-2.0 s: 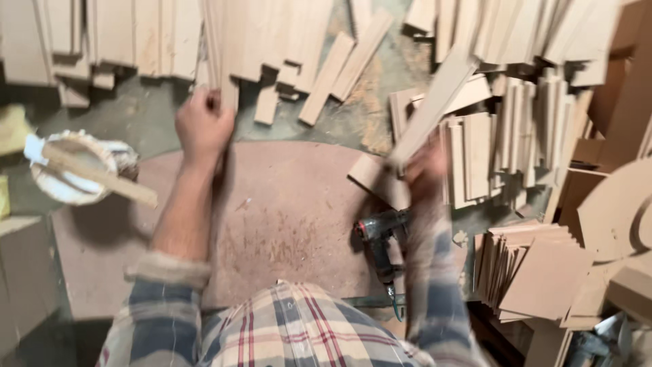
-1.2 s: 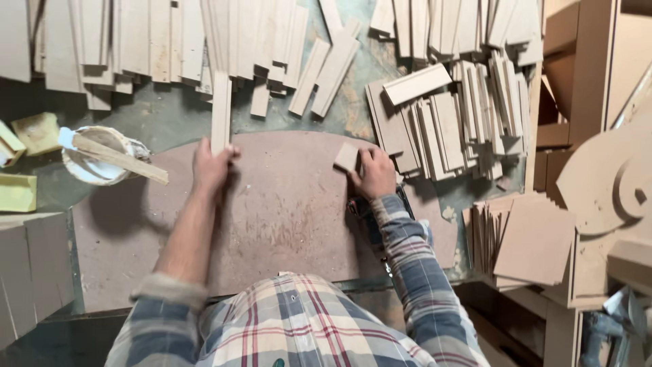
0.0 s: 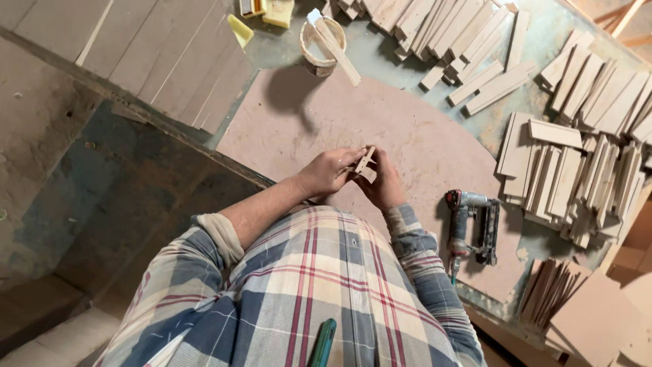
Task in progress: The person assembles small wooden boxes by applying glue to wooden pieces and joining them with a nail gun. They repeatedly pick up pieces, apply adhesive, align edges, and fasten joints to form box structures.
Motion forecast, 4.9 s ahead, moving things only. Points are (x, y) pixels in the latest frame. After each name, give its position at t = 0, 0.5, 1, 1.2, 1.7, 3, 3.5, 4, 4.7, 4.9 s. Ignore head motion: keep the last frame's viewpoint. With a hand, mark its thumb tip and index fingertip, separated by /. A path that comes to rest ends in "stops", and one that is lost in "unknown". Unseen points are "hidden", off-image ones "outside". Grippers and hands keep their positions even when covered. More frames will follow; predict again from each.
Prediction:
wide grooved wooden slat: (366, 160) (367, 161) (368, 161) (367, 159) (354, 138) (364, 143) (352, 137) (353, 140) (329, 140) (332, 126)
narrow grooved wooden slat: (361, 165) (360, 164) (363, 165) (360, 164) (345, 148) (353, 155) (342, 146) (341, 147) (323, 142) (326, 128)
wooden glue stick: (334, 47) (334, 47) (334, 47) (334, 47) (334, 47) (334, 47) (334, 47) (334, 47) (355, 51) (377, 77)
left hand: (352, 169)/(366, 150) (348, 170)/(363, 153) (352, 172)/(362, 151) (354, 178)/(360, 150) (335, 127)/(335, 133) (342, 141)/(332, 146) (336, 148)/(334, 144) (337, 151)/(328, 134) (325, 150)/(319, 141) (326, 143)/(317, 135)
right hand: (351, 176)/(366, 147) (353, 175)/(367, 147) (353, 174)/(366, 146) (353, 173)/(368, 144) (358, 174)/(386, 149) (382, 175)/(395, 157) (374, 168)/(380, 144) (372, 168)/(376, 143) (363, 77)/(373, 56) (382, 113)/(382, 101)

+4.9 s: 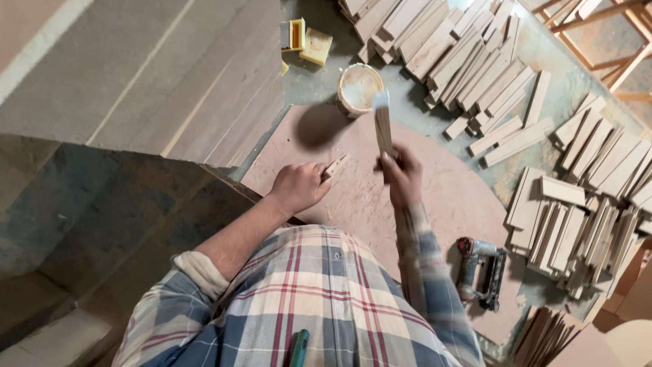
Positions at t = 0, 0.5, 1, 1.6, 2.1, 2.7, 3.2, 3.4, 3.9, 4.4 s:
wide grooved wooden slat: (336, 167) (360, 177) (361, 181) (361, 182) (361, 181) (365, 189) (373, 188) (375, 186) (373, 185) (368, 172)
narrow grooved wooden slat: (330, 169) (352, 180) (354, 183) (355, 184) (355, 182) (359, 187) (363, 192) (366, 191) (368, 191) (363, 183)
wooden glue stick: (383, 127) (378, 203) (397, 197) (407, 193) (375, 202) (400, 193) (414, 184) (413, 175) (418, 203) (401, 213)
left hand: (329, 184)/(320, 174) (343, 186)/(334, 182) (345, 189)/(334, 185) (343, 191)/(334, 186) (339, 184)/(333, 184) (362, 180)/(358, 189) (363, 183)/(351, 177) (363, 205)/(374, 192) (355, 182)/(363, 172) (346, 182)/(354, 173)
right hand: (384, 160)/(385, 148) (384, 230)/(384, 214) (391, 222)/(394, 208) (401, 223)/(405, 206) (387, 232)/(381, 218) (369, 220)/(392, 179) (381, 214)/(390, 181) (384, 209)/(388, 176) (409, 229)/(414, 207) (394, 237)/(402, 218)

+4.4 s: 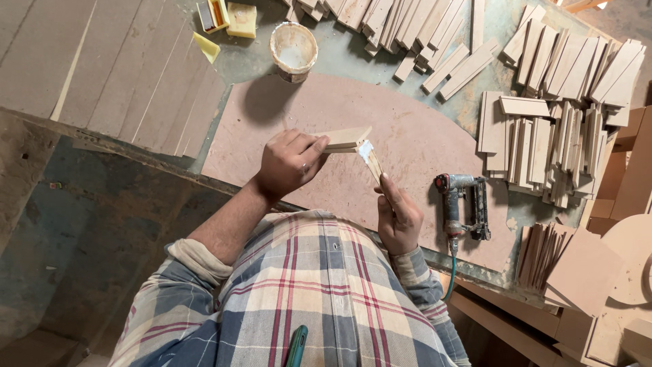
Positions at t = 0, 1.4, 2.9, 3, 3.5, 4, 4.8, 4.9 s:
wide grooved wooden slat: (339, 137) (319, 134) (367, 131) (364, 133) (343, 138) (314, 146) (341, 154) (335, 157)
narrow grooved wooden slat: (336, 149) (314, 141) (373, 134) (369, 136) (368, 153) (417, 154) (408, 202) (408, 202)
wooden glue stick: (375, 169) (369, 152) (312, 58) stops
left hand: (320, 152)/(325, 140) (304, 148)/(301, 138) (355, 145)/(353, 133) (354, 146)/(351, 133) (340, 150)/(331, 140) (305, 149)/(301, 147) (346, 179)/(353, 152) (341, 173)/(353, 137)
right hand: (381, 196)/(385, 175) (379, 178)/(371, 166) (356, 156)/(390, 119) (353, 163)/(382, 127) (377, 152)/(392, 132) (428, 160)/(435, 154) (429, 240)/(436, 237) (450, 257)/(466, 255)

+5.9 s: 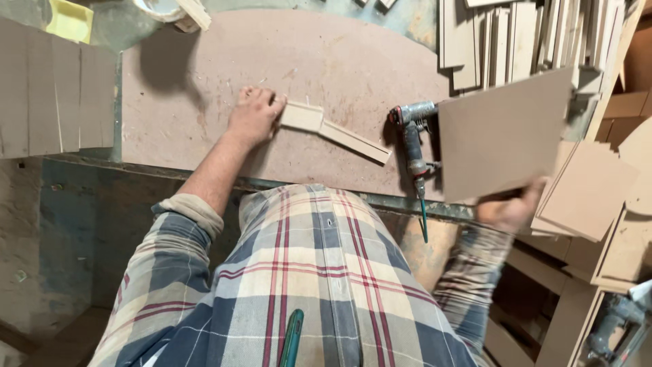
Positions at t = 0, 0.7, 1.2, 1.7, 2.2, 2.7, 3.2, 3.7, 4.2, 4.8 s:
wide grooved wooden slat: (288, 114) (266, 99) (283, 106) (285, 115) (286, 116) (285, 116) (284, 119) (282, 114) (282, 112) (272, 129)
thin square fibreboard panel: (503, 136) (291, 122) (284, 119) (282, 120) (282, 117) (280, 114) (279, 117) (277, 111) (279, 109) (269, 111)
left hand: (275, 124)/(284, 103) (244, 117)/(248, 109) (240, 106)/(235, 91) (244, 113)/(243, 108) (243, 114)/(242, 110) (242, 116)/(244, 108) (242, 119)/(244, 111) (239, 114)/(245, 110) (241, 113)/(245, 107) (238, 114)/(241, 102)
right hand: (539, 178)/(528, 160) (326, 128)/(325, 113) (316, 118)/(309, 104) (310, 118)/(306, 105) (311, 116)/(307, 105) (312, 118)/(308, 108) (315, 120)/(312, 110) (313, 120)/(311, 111) (319, 126)/(316, 115) (372, 170)/(378, 153)

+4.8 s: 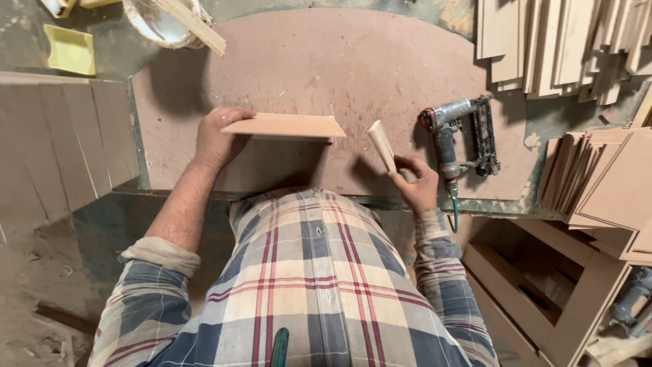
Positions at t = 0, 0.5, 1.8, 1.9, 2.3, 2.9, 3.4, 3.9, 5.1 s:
wide grooved wooden slat: (285, 137) (283, 115) hidden hidden hidden (310, 117) stops
narrow grooved wooden slat: (384, 149) (381, 155) (358, 160) (338, 144) (303, 164) (274, 118) (273, 114) (275, 116) (332, 123)
thin square fibreboard panel: (284, 125) (282, 114) (263, 172) (263, 172) (263, 172) (261, 152) (266, 143) (274, 138) (324, 108)
left hand: (249, 127)/(251, 114) (247, 111)/(247, 99) (313, 178)/(320, 155) (296, 166)/(299, 130) (293, 163)/(297, 137) (249, 108)/(254, 96) (255, 107)/(258, 99) (255, 107)/(263, 99) (257, 130)/(238, 117)
right hand: (391, 173)/(397, 155) (375, 192)/(394, 175) (339, 182)/(339, 168) (344, 153)/(346, 148) (315, 175)/(310, 159) (305, 141)/(280, 128) (305, 139)/(279, 125) (302, 140)/(280, 129) (506, 79)/(505, 86)

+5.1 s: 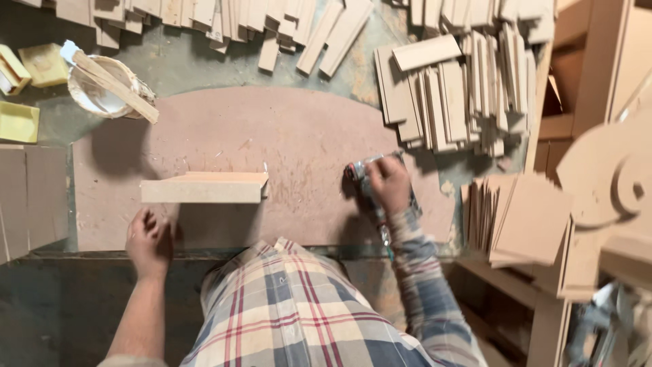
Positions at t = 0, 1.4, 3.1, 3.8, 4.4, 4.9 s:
long grooved wooden side piece: hidden (402, 155) (372, 199) (326, 217) (285, 199) (279, 202)
long grooved wooden side piece: hidden (168, 32) hidden (86, 258) (133, 211) (162, 204)
left hand: (167, 222)/(150, 212) (144, 25)/(142, 20) unknown
right hand: (371, 164)/(373, 169) (376, 166)/(374, 168) (349, 203)/(349, 198) (298, 222)/(301, 220) (258, 218)/(264, 214) (255, 220)/(259, 213)

